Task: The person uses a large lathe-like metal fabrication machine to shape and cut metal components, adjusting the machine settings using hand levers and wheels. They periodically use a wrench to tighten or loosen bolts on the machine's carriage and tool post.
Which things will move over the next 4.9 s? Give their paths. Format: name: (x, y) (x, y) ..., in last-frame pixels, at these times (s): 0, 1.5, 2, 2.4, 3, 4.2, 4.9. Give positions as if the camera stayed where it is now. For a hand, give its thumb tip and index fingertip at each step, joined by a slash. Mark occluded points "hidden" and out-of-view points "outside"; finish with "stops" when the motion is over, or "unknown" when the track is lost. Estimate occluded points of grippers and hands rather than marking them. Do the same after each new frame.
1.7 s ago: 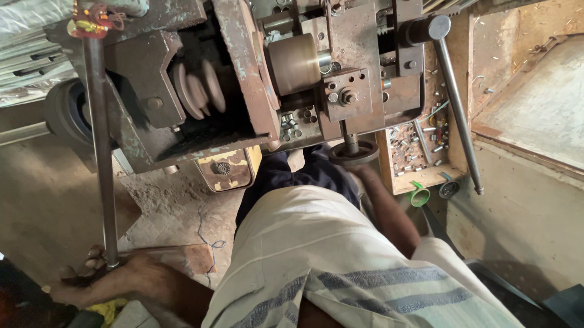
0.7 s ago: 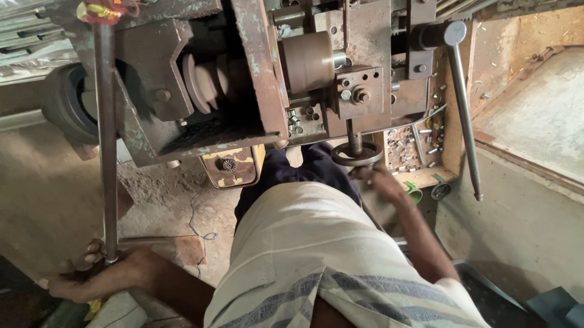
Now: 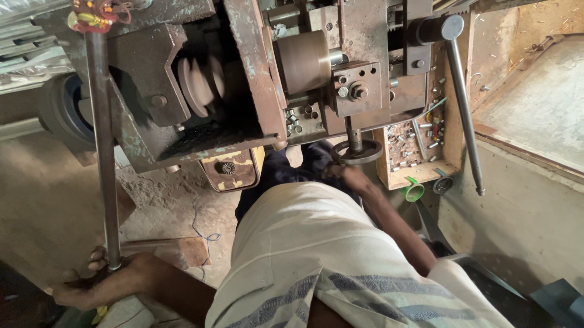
long steel lever with ball end: (104, 148) (102, 145) (103, 147) (97, 149) (96, 147) (91, 148) (89, 148)
left hand: (54, 293)/(76, 270) (56, 286)/(75, 268) (57, 286)/(57, 268) (49, 288)/(71, 270) (49, 287)/(75, 270) (49, 288)/(72, 273) (48, 291)/(66, 273)
right hand: (332, 170)/(327, 172) (339, 165)/(334, 164) (360, 166)/(343, 167) (378, 158)/(357, 162) (385, 152)/(369, 160) (405, 145)/(372, 148) (401, 143)/(383, 136)

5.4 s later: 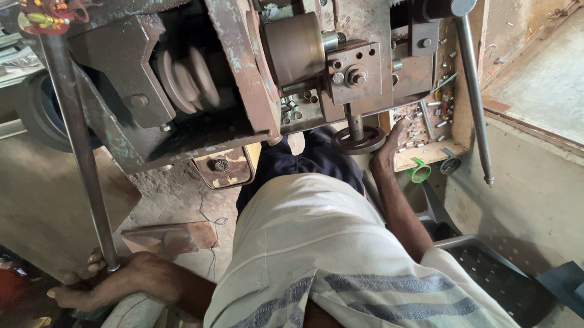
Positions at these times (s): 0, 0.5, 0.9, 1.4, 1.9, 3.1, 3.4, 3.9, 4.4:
long steel lever with ball end: (81, 149) (81, 148) (82, 151) (85, 149) (98, 147) (86, 146) (83, 147) (82, 149) (84, 153)
left hand: (54, 291)/(78, 274) (53, 293)/(71, 273) (57, 294)/(71, 274) (62, 292)/(72, 271) (108, 268)/(80, 285) (54, 289)/(65, 270) (49, 294)/(68, 273) (55, 291)/(69, 275) (52, 295)/(72, 278)
right hand: (406, 124)/(371, 127) (400, 121)/(363, 128) (356, 147)/(354, 148) (343, 157)/(342, 158) (355, 140)/(356, 138) (406, 129)/(381, 147) (406, 127)/(375, 128) (398, 122)/(365, 127) (364, 143)/(351, 149)

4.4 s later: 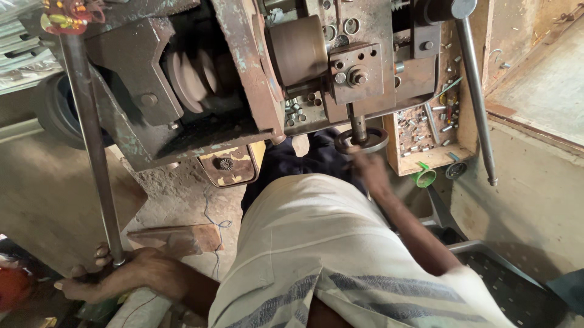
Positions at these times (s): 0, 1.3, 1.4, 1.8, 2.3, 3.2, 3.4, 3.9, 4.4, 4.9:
long steel lever with ball end: (94, 148) (91, 141) (92, 143) (91, 142) (94, 146) (94, 145) (92, 147) (97, 149) (124, 174) (127, 188)
metal handwheel: (361, 140) (359, 140) (358, 142) (360, 139) (361, 140) (361, 139) (361, 140) (358, 138) (355, 133) (354, 126)
left hand: (58, 284)/(77, 269) (54, 279)/(68, 260) (56, 280)/(72, 259) (56, 278)/(76, 261) (67, 285)/(77, 260) (63, 281)/(77, 263) (65, 281)/(71, 262) (71, 278)/(77, 256) (117, 259)/(132, 245) (155, 232)/(153, 222)
right hand: (366, 144)/(354, 150) (362, 146)/(356, 143) (346, 152)/(344, 150) (402, 129)/(378, 135) (407, 127)/(376, 129) (390, 132)/(369, 144) (348, 148)/(346, 150) (343, 145)/(341, 146) (364, 138)/(359, 144) (360, 147)/(354, 139)

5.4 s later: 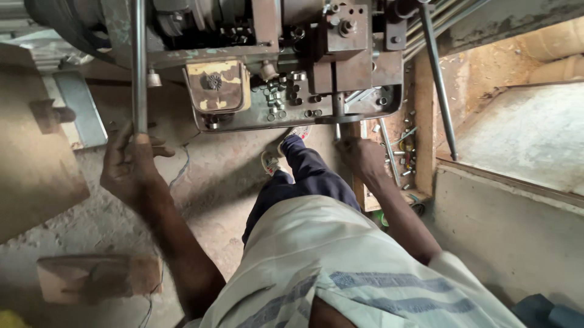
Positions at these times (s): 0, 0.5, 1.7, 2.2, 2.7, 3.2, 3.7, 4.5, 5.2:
long steel lever with ball end: (140, 55) (128, 44) (89, 79) (104, 58) (126, 28) outside stops
steel feed lever with round hub: (438, 80) (431, 67) hidden hidden outside stops
silver open-ended wrench: hidden hidden hidden hidden hidden hidden (384, 126) (328, 62) (335, 55)
left hand: (141, 135)/(131, 121) (136, 129)/(120, 115) (134, 143)/(126, 144) (122, 174)/(115, 172) (109, 166)/(99, 162) (326, 75)/(318, 56) (348, 22)/(339, 21) (334, 20)/(334, 18) (332, 17)/(332, 13)
right hand: (336, 144)/(345, 145) (416, 72)/(432, 72) unknown

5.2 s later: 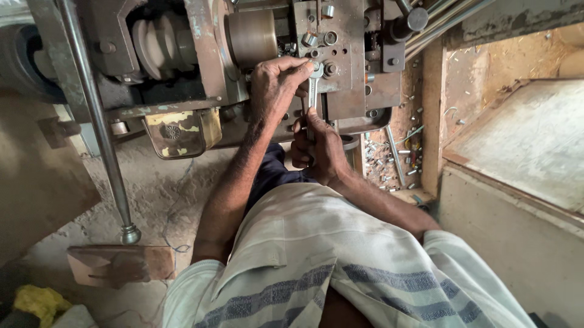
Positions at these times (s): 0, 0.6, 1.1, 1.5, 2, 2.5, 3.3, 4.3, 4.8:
silver open-ended wrench: (312, 108) (356, 94) (362, 99) (310, 120) (302, 114) (390, 96) (341, 77) stops
long steel hex key: hidden hidden hidden hidden hidden hidden hidden (381, 121) (397, 98)
left hand: (309, 67)/(310, 60) (297, 68)/(300, 69) (301, 70)/(302, 68) (304, 70)/(311, 68) (306, 69)/(310, 65) (309, 71)/(297, 58) (310, 65)/(299, 58) (300, 87)/(288, 58) (315, 100)/(303, 49)
right hand: (315, 106)/(298, 129) (369, 104)/(353, 97) (369, 114)/(357, 122) (300, 135)/(298, 132) (294, 126)/(289, 124) (386, 113)/(377, 104) (393, 103)/(390, 103) (368, 124)/(369, 118) (402, 106)/(405, 85)

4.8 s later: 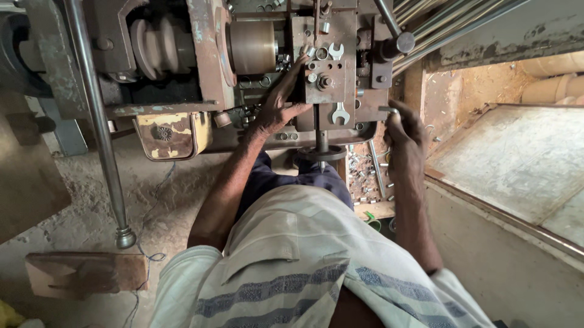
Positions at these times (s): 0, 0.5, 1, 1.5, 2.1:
long steel hex key: (389, 110) (378, 94) (365, 73) (348, 47) (357, 54)
right hand: (393, 118)/(397, 99) (329, 57)/(328, 58) (334, 70)/(326, 55) (358, 54)/(365, 28) (435, 18)/(400, 26)

